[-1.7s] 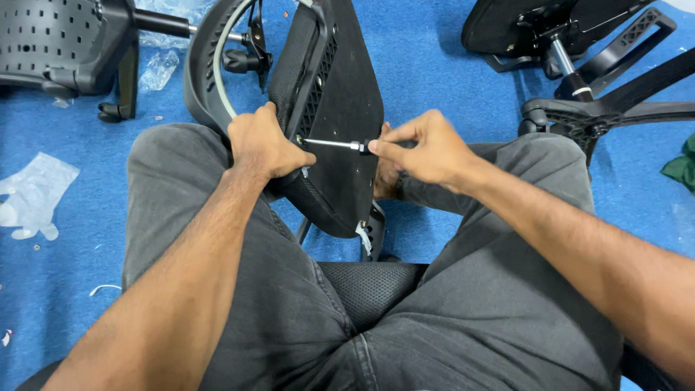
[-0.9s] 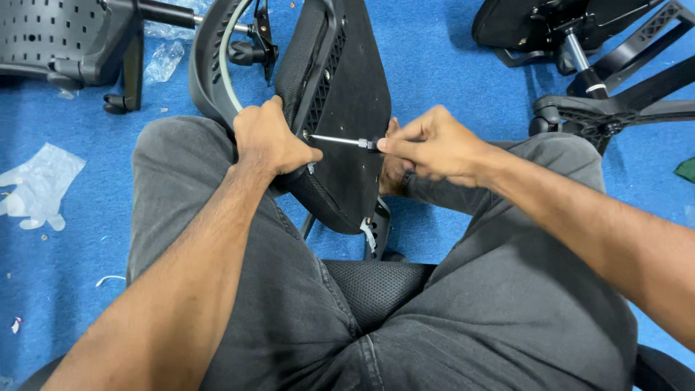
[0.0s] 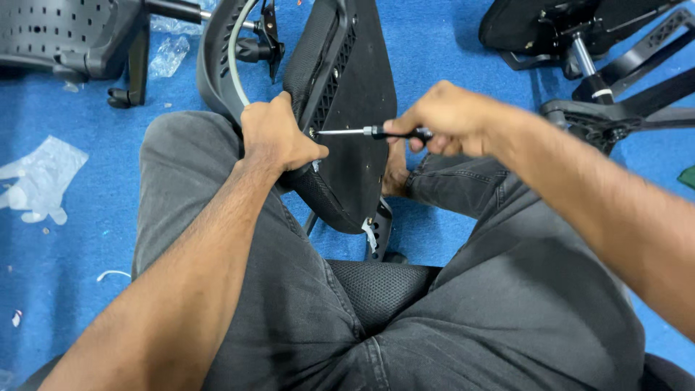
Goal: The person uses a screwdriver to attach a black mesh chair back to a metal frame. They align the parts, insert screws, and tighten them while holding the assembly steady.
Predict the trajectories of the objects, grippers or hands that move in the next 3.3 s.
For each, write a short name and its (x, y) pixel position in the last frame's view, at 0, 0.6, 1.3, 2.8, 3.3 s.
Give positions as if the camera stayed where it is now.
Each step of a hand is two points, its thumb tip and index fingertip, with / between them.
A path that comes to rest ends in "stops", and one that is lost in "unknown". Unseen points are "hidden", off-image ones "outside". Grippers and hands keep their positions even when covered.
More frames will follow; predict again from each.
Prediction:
black mesh chair seat with attached armrest: (345, 111) (346, 119) (371, 121) (371, 85) (363, 85)
black-handled screwdriver: (372, 131) (395, 134) (492, 92) (482, 163) (462, 84)
left hand: (320, 151)/(285, 114) (336, 135)/(278, 109) (341, 144)/(306, 76) (335, 20)/(321, 9) (291, 43)/(285, 47)
right hand: (390, 128)/(398, 142) (416, 144)/(412, 153) (485, 92)/(471, 102) (437, 113)/(427, 129) (423, 90)/(429, 100)

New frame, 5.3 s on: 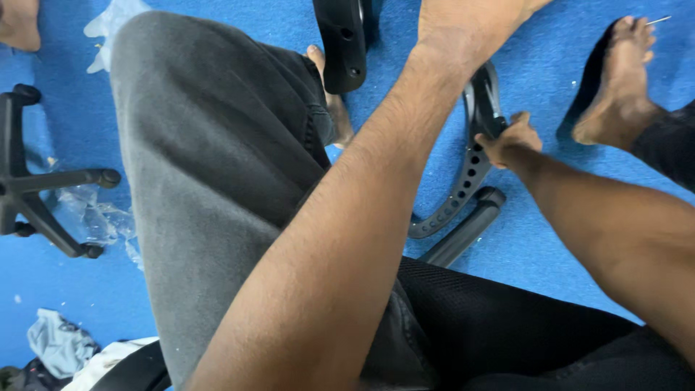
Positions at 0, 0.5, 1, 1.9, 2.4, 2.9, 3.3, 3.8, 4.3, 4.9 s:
black-handled screwdriver: (495, 117) (506, 122) (486, 120) hidden hidden hidden outside hidden outside (665, 66)
black loop armrest with holes: (467, 179) (473, 179) (480, 176) hidden hidden hidden hidden hidden outside outside
right hand: (475, 140)/(516, 122) (496, 146)/(510, 139) (473, 162)/(488, 153) outside unknown

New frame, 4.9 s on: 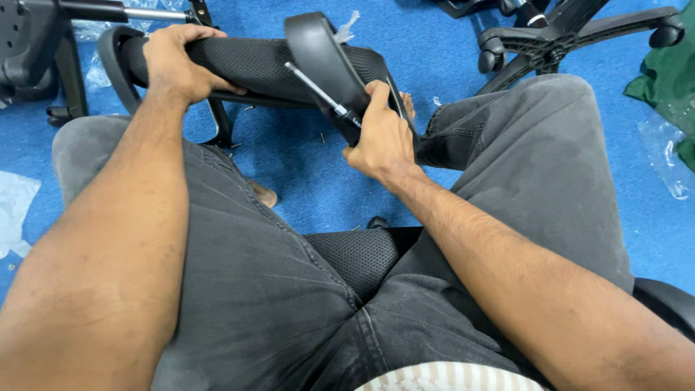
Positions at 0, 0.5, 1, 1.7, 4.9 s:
black mesh chair seat with attached armrest: (255, 71) (280, 77) (270, 68) (262, 70) (327, 49)
black-handled screwdriver: (342, 112) (362, 111) (368, 125) (362, 124) hidden
black loop armrest with holes: (342, 81) (369, 79) (376, 89) (376, 86) (428, 82)
left hand: (240, 90)/(218, 45) (267, 108)/(281, 44) (289, 100)/(255, 38) (306, 100)/(343, 25) (299, 124)/(320, 141)
right hand: (349, 148)/(374, 92) (346, 149)/(392, 101) (348, 152)/(403, 96) (349, 149)/(407, 89) (416, 43)/(456, 17)

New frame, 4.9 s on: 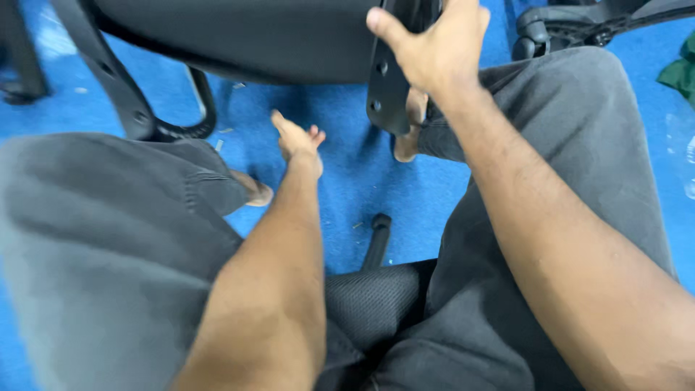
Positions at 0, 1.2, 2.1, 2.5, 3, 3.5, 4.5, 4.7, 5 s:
black mesh chair seat with attached armrest: (266, 38) (179, 52) (178, 82) (180, 108) (185, 117) (177, 104) (168, 135) (177, 142) (177, 143)
black-handled screwdriver: hidden (291, 54) (238, 159) (245, 149) (259, 114) (317, 123) (268, 173) (254, 192) (250, 178)
black loop armrest with holes: (393, 65) (327, 152) (262, 223) (280, 213) (280, 215) (276, 199) (265, 225) stops
left hand: (270, 115)/(300, 129) (229, 21)/(221, 38) (196, 76)/(154, 114) (243, 122)/(178, 134) (258, 120)/(207, 125) (222, 86)/(183, 88) (214, 179)/(170, 154) (209, 202)/(172, 172) (213, 194)/(165, 178)
right hand: (373, 18)/outside (273, 124)/(337, 86) (215, 206)/(280, 171) (217, 201)/(271, 155) (245, 161)/(281, 140) (276, 134)/(302, 141) (231, 166)/(261, 181) (216, 193)/(245, 201) (220, 186)/(246, 194)

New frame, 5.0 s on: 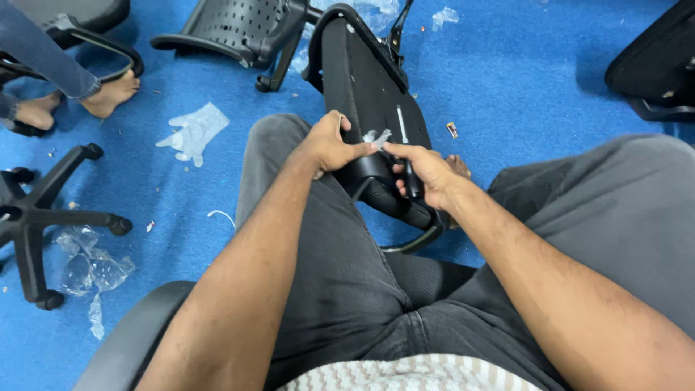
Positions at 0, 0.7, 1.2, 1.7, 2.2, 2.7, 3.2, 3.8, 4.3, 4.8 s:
black mesh chair seat with attached armrest: (371, 111) (388, 101) (400, 91) (396, 87) (399, 82) (403, 74) (427, 76) (407, 86) (400, 83) (399, 91)
black-handled screwdriver: (406, 152) (451, 80) (457, 72) (468, 73) (469, 78) (490, 84) (527, 77) (460, 77) (432, 85) (435, 103)
black loop armrest with holes: (391, 195) (409, 193) (419, 185) (420, 185) (424, 185) (434, 172) (443, 167) (415, 155) (407, 164) (403, 179)
small metal screw: hidden hidden hidden hidden hidden (443, 105) (481, 94) (424, 102) (409, 114) (398, 130)
left hand: (375, 152)/(345, 130) (420, 120)/(398, 110) (447, 135)/(418, 106) (439, 110)/(434, 105) (442, 99)/(442, 82) (467, 129)/(422, 75) (459, 138)/(432, 85) (419, 123)/(386, 76) (406, 135)/(379, 87) (395, 151)/(371, 100)
right hand: (387, 146)/(394, 163) (416, 95)/(426, 108) (425, 104)/(436, 97) (437, 102)/(443, 110) (446, 94)/(442, 114) (460, 97)/(456, 110) (493, 88)/(489, 99) (437, 93)/(435, 102) (413, 108)/(416, 116) (407, 128)/(414, 131)

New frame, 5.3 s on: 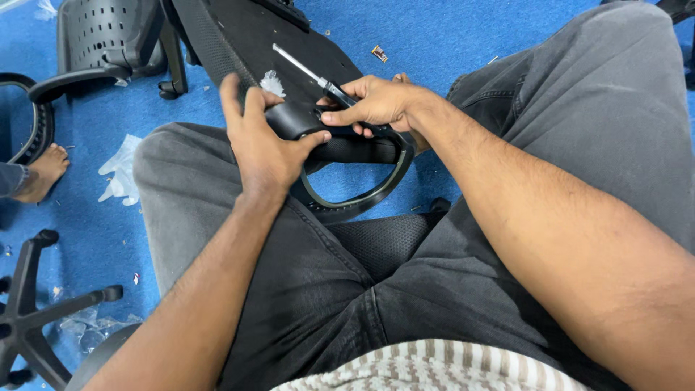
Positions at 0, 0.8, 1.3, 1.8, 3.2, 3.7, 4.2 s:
black mesh chair seat with attached armrest: (282, 65) (265, 65) (258, 69) (262, 66) (265, 90) (262, 72) (279, 73)
black-handled screwdriver: (325, 85) (340, 55) (364, 73) (310, 35) (309, 102) (325, 68) (340, 44)
black loop armrest with holes: (339, 161) (344, 156) (347, 156) (317, 128) (322, 169) (333, 150) (335, 145)
left hand: (326, 137)/(277, 107) (352, 136)/(300, 101) (364, 147)/(321, 105) (290, 92)/(238, 60) (297, 164)/(243, 140) (311, 126)/(260, 96) (321, 82)/(263, 57)
right hand: (324, 118)/(322, 114) (341, 101)/(344, 102) (356, 117)/(356, 110) (290, 69)/(311, 83) (293, 132)/(306, 138) (308, 101)/(322, 108) (317, 68)/(328, 81)

